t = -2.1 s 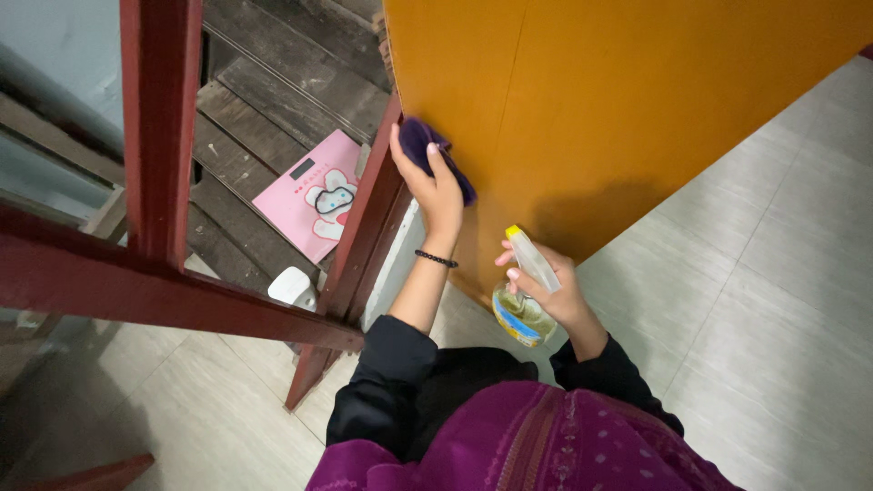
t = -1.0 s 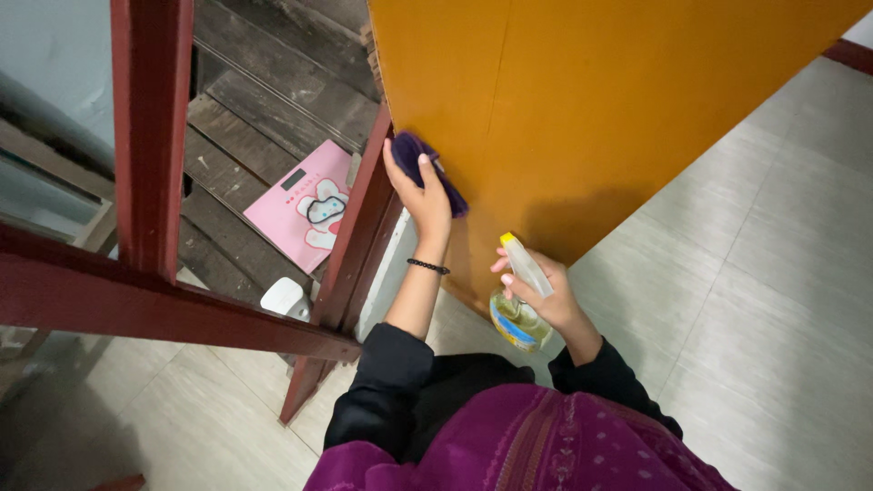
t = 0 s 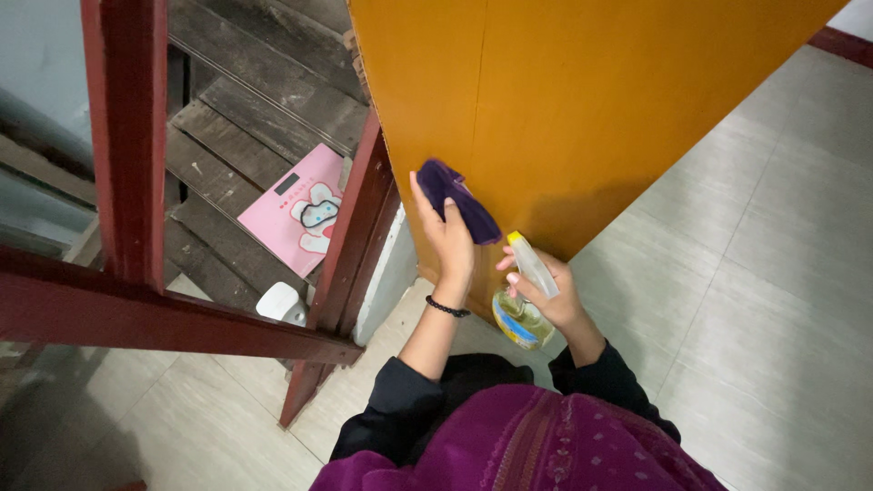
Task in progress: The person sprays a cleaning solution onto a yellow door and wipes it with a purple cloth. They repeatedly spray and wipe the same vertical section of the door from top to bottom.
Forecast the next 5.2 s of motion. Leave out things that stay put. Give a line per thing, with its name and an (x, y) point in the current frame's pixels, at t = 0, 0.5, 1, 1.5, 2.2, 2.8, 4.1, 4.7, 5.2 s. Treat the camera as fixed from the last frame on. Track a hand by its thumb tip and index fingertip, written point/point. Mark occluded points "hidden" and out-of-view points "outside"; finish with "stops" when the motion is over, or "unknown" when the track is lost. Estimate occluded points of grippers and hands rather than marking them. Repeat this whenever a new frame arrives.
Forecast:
purple cloth: (457, 199) (455, 235) (444, 215) (406, 215) (453, 235) (546, 249) (552, 268) (592, 279) (546, 286)
clear spray bottle with yellow nozzle: (525, 295) (528, 293) (499, 300) (447, 278) (509, 309) (592, 331) (636, 351) (630, 339) (626, 341)
left hand: (450, 201)/(414, 174) (447, 232)/(419, 212) (439, 215)/(405, 187) (390, 204)/(379, 182) (444, 227)/(420, 212) (540, 246)/(510, 227) (540, 266)/(511, 256) (584, 278)/(552, 264) (535, 283)/(509, 276)
right hand: (511, 277)/(507, 250) (513, 274)/(509, 251) (486, 287)/(481, 255) (438, 261)/(441, 223) (495, 303)/(482, 278) (586, 315)/(576, 290) (630, 330)/(622, 307) (620, 317)/(613, 297) (616, 319)/(609, 301)

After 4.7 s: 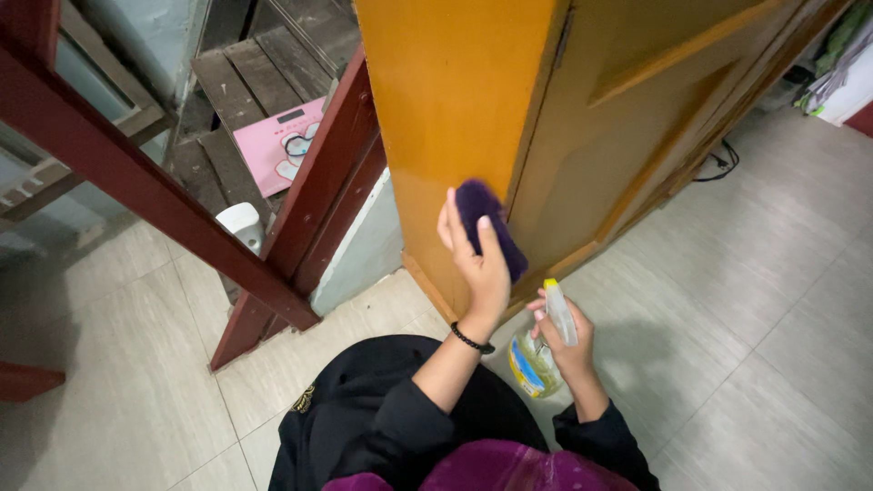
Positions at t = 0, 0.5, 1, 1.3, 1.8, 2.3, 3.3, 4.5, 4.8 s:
purple cloth: (491, 226) (471, 258) (464, 283) (462, 238) (448, 262) (434, 229) (391, 180) (397, 205) (405, 231)
clear spray bottle with yellow nozzle: (544, 342) (542, 346) (537, 346) (533, 346) (511, 344) (473, 329) (430, 285) (424, 272) (428, 280)
left hand: (481, 221)/(450, 195) (460, 251)/(435, 235) (453, 266)/(446, 257) (457, 228)/(432, 212) (441, 245)/(425, 238) (428, 220)/(407, 202) (390, 174)/(363, 160) (391, 197)/(376, 190) (398, 220)/(386, 216)
right hand: (538, 312)/(540, 291) (536, 316)/(537, 297) (533, 322)/(532, 300) (527, 321)/(527, 300) (501, 327)/(502, 306) (464, 316)/(467, 295) (423, 274)/(424, 255) (418, 262)/(417, 247) (422, 270)/(422, 255)

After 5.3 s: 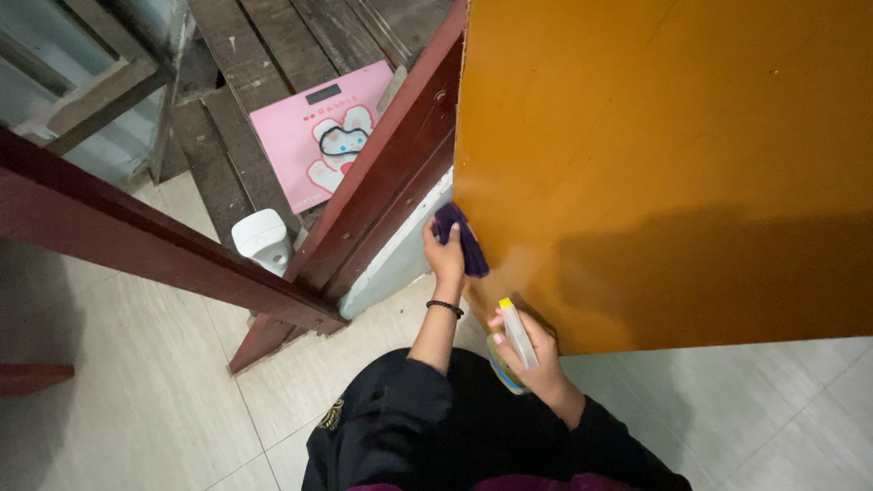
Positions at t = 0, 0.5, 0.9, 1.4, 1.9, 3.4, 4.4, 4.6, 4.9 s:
purple cloth: (462, 237) (467, 257) (460, 249) (468, 267) (502, 258) (549, 295) (570, 306) (607, 350) (683, 378)
clear spray bottle with yellow nozzle: (511, 348) (519, 352) (519, 356) (527, 372) (550, 402) (627, 472) (646, 478) stops
left hand: (456, 225)/(437, 216) (461, 245)/(445, 234) (454, 239)/(435, 231) (461, 260)/(448, 248) (508, 262)/(474, 235) (552, 291)/(515, 265) (571, 301)/(540, 267) (610, 347)/(574, 309) (687, 377)/(650, 330)
right hand: (497, 335)/(498, 312) (507, 338)/(510, 314) (507, 342)/(509, 320) (513, 356)/(516, 333) (540, 379)/(545, 355) (623, 446)/(626, 416) (645, 450)/(649, 420) (637, 451)/(643, 420) (637, 451)/(643, 420)

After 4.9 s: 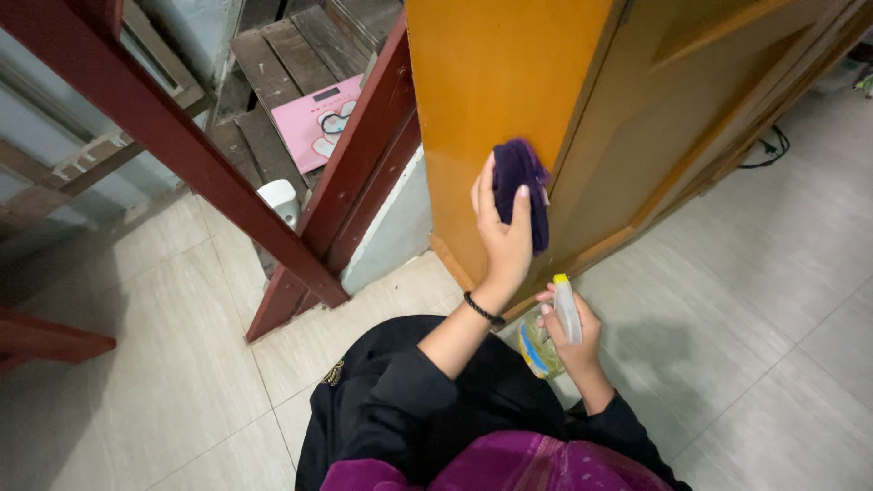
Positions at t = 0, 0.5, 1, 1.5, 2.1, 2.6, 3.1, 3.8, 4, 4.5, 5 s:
purple cloth: (521, 191) (488, 195) (510, 227) (496, 185) (515, 224) (496, 211) (515, 252) (494, 229) (510, 251) (500, 210) (497, 251)
left hand: (523, 189)/(493, 158) (487, 190)/(457, 168) (513, 226)/(486, 202) (494, 178)/(463, 156) (519, 222)/(491, 200) (497, 204)/(469, 184) (513, 243)/(488, 229) (495, 220)/(466, 204) (512, 249)/(486, 227) (503, 207)/(476, 185) (498, 246)/(474, 226)

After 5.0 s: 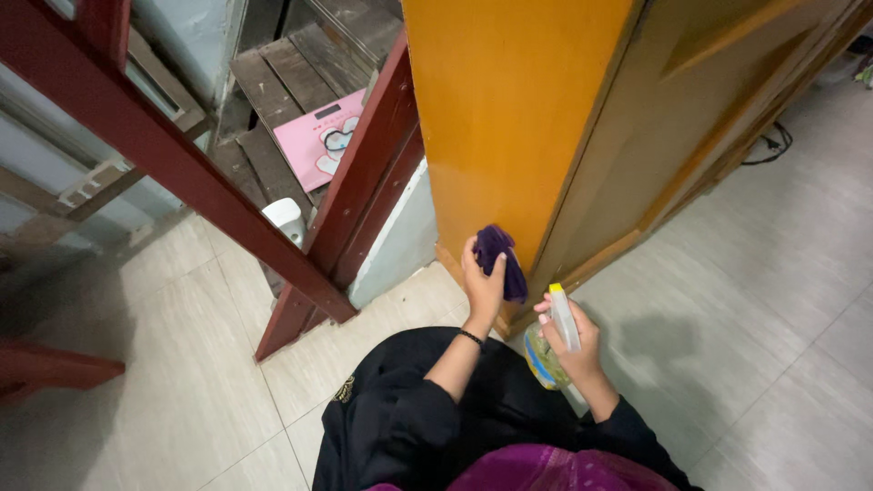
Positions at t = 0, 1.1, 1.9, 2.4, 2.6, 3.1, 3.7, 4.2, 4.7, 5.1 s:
purple cloth: (501, 261) (500, 247) (465, 212) (473, 217) (461, 199) (458, 218) (438, 178) (443, 190) (426, 178) (441, 210)
clear spray bottle with yellow nozzle: (552, 340) (546, 339) (525, 326) (511, 315) (503, 305) (492, 297) (478, 281) (469, 263) stops
left hand: (501, 256)/(476, 237) (500, 242)/(476, 223) (465, 207)/(439, 188) (475, 217)/(453, 195) (461, 195)/(438, 174) (459, 212)/(436, 196) (435, 170)/(414, 157) (443, 186)/(425, 171) (425, 171)/(403, 159) (440, 205)/(423, 194)
right hand: (545, 320)/(547, 296) (538, 319)/(539, 297) (515, 310)/(517, 287) (502, 300)/(502, 277) (494, 292)/(493, 269) (483, 288)/(483, 265) (468, 273)/(468, 253) (461, 256)/(460, 236) stops

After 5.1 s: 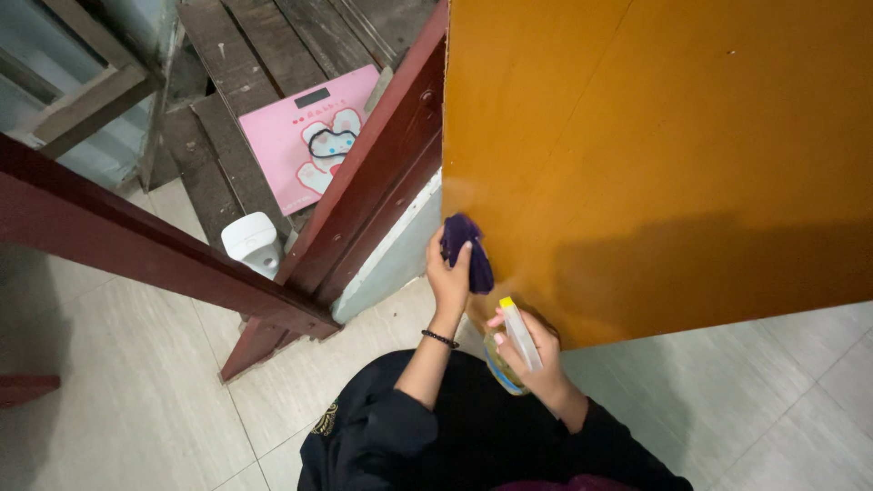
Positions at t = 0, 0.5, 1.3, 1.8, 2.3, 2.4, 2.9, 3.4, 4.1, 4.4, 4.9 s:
purple cloth: (468, 250) (457, 224) (454, 215) (483, 275) (489, 271) (487, 268) (534, 337) (526, 315) (569, 350) (555, 337) (565, 373)
clear spray bottle with yellow nozzle: (513, 348) (509, 340) (517, 348) (522, 360) (547, 396) (551, 403) (578, 438) (604, 464) (615, 486) (610, 484) outside
left hand: (467, 244)/(447, 226) (455, 217)/(430, 199) (450, 212)/(427, 190) (485, 273)/(463, 252) (489, 266)/(466, 243) (486, 264)/(461, 243) (534, 333)/(510, 308) (524, 304)/(496, 283) (572, 341)/(541, 315) (553, 327)/(522, 303) (564, 369)/(540, 341)
right hand: (499, 336)/(501, 309) (495, 330)/(495, 307) (505, 335)/(504, 311) (511, 345)/(510, 325) (536, 376)/(539, 351) (542, 383)/(544, 357) (573, 416)/(578, 386) (599, 441)/(604, 411) (613, 460)/(617, 431) (608, 459)/(612, 431) (601, 471)/(604, 442)

